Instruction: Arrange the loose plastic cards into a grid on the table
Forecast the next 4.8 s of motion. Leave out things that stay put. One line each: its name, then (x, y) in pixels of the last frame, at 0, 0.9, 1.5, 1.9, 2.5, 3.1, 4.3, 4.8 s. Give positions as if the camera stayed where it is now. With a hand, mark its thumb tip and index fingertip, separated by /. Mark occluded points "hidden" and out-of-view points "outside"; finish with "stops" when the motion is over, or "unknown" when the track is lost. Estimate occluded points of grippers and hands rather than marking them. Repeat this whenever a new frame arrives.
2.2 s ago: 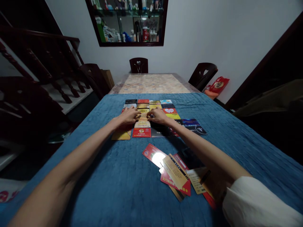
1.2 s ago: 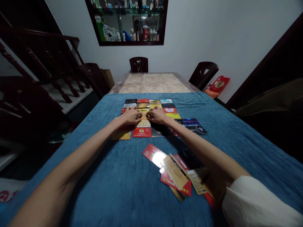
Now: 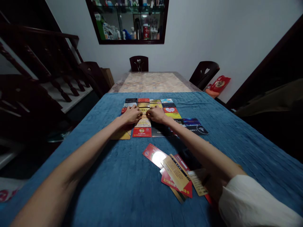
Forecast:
dark blue card: (188, 156) (188, 156) (188, 156) (188, 156) (189, 148) (187, 146) (185, 131) (189, 126)
left hand: (142, 117)/(142, 117) (148, 117)/(148, 118) (170, 129)/(170, 131) (199, 160)/(190, 150) (191, 152)/(184, 147) (188, 150)/(183, 143) (178, 137)/(178, 135) (182, 134)/(179, 132)
right hand: (148, 115)/(146, 115) (161, 113)/(158, 114) (183, 124)/(179, 125) (186, 131)/(183, 131) (186, 134)/(184, 133) (191, 145)/(187, 139) (193, 137)/(190, 127) (193, 137)/(188, 130)

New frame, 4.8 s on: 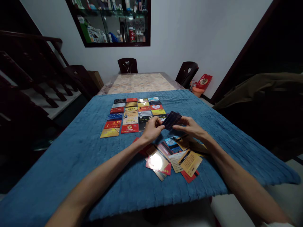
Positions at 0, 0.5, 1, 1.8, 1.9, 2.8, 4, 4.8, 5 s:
dark blue card: (171, 120) (172, 118) (167, 123) (160, 130) (160, 130) (155, 129) (128, 121) (114, 116) (114, 118)
left hand: (163, 127)/(161, 125) (164, 126)/(162, 125) (159, 123)/(160, 119) (152, 132)/(157, 128) (151, 132)/(157, 128) (149, 131)/(152, 125) (123, 128)/(126, 118) (108, 121)/(111, 117) (109, 122)/(111, 118)
right hand: (171, 127)/(169, 123) (170, 126)/(167, 125) (173, 122)/(172, 123) (168, 129)/(164, 127) (168, 130)/(163, 126) (163, 132)/(159, 122) (137, 125)/(134, 117) (121, 119)/(120, 115) (121, 120)/(120, 116)

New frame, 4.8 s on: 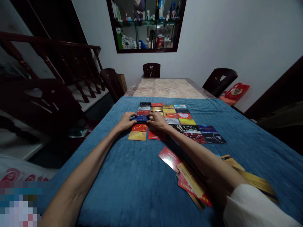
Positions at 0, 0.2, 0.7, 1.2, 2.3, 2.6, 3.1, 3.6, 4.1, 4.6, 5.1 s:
red card with round logo: (170, 158) (170, 158) (170, 158) (170, 158) (170, 158) (170, 158) (172, 161) (166, 157) (163, 156) stops
left hand: (135, 121)/(137, 117) (135, 122)/(138, 118) (136, 122)/(138, 119) (136, 122)/(138, 119) (154, 130)/(155, 132) (174, 158)/(178, 156) (172, 165)/(178, 163) (163, 160)/(176, 166) (172, 166)/(164, 157) (169, 168)/(158, 156) (161, 166)/(157, 157)
right hand: (147, 121)/(146, 117) (147, 122)/(146, 118) (147, 122)/(146, 119) (148, 122)/(148, 121) (171, 133)/(168, 133) (176, 138)/(172, 139) (176, 145)/(172, 145) (174, 147)/(169, 145) (171, 153)/(164, 150) (171, 155)/(166, 151) (170, 162)/(164, 151)

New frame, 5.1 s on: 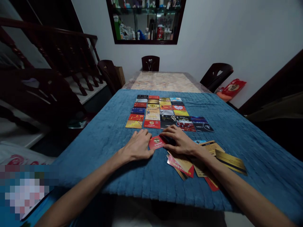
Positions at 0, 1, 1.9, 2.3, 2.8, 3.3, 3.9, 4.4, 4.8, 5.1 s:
red card with round logo: (157, 143) (156, 139) (152, 124) stops
gold card with black stripe: (181, 160) (181, 160) (181, 160) (181, 160) (181, 160) (181, 160) (181, 160) (181, 160) (178, 154) (172, 151)
left hand: (154, 149)/(151, 142) (149, 144)/(149, 139) (146, 126)/(149, 122) (146, 127)/(150, 123) (147, 127)/(149, 125) (147, 126)/(149, 125) (163, 144)/(169, 142) (173, 159)/(184, 159) (166, 154)/(173, 153) (164, 151)/(168, 148)
right hand: (162, 146)/(157, 137) (163, 145)/(158, 135) (158, 128)/(156, 122) (158, 129)/(156, 122) (158, 129)/(157, 125) (158, 128)/(157, 125) (167, 126)/(164, 123) (174, 133)/(170, 131) (175, 140)/(172, 137) (174, 150)/(171, 144)

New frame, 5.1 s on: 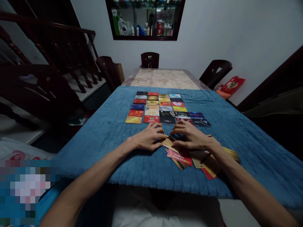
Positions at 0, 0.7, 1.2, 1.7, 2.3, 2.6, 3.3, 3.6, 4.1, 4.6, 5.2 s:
gold card with black stripe: (170, 144) (167, 142) (167, 132) (166, 131) (167, 127) (168, 128) (164, 129) (163, 130) (162, 127) (162, 126) (163, 125)
left hand: (163, 145)/(167, 142) (160, 143)/(163, 140) (159, 131)/(157, 136) (157, 129)/(158, 133) (158, 131)/(160, 134) (156, 128)/(161, 126) (155, 130)/(161, 126) (155, 130)/(159, 129) (155, 128)/(158, 126) (154, 127)/(158, 124) (154, 128)/(159, 119)
right hand: (173, 143)/(170, 138) (170, 150)/(168, 141) (172, 135)/(168, 137) (172, 134)/(170, 136) (174, 125)/(172, 125) (172, 127)/(169, 126) (170, 129)/(166, 127) (169, 129)/(165, 128) (169, 131)/(165, 124) (170, 129)/(164, 122) (170, 128)/(166, 119)

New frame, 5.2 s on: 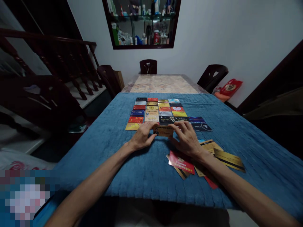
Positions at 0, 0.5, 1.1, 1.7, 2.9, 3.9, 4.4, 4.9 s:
gold card with black stripe: (163, 131) (162, 131) (154, 115) stops
left hand: (154, 135)/(159, 125) (156, 136)/(160, 125) (149, 119)/(153, 113) (147, 114)/(149, 113) (148, 113)/(149, 114) (153, 120)/(155, 120) (166, 136)/(169, 135) (182, 171)/(187, 160)
right hand: (171, 134)/(166, 125) (168, 136)/(165, 127) (160, 119)/(158, 112) (157, 115)/(156, 113) (157, 114)/(156, 114) (168, 117)/(166, 119) (180, 125)/(177, 126) (180, 133)/(178, 135)

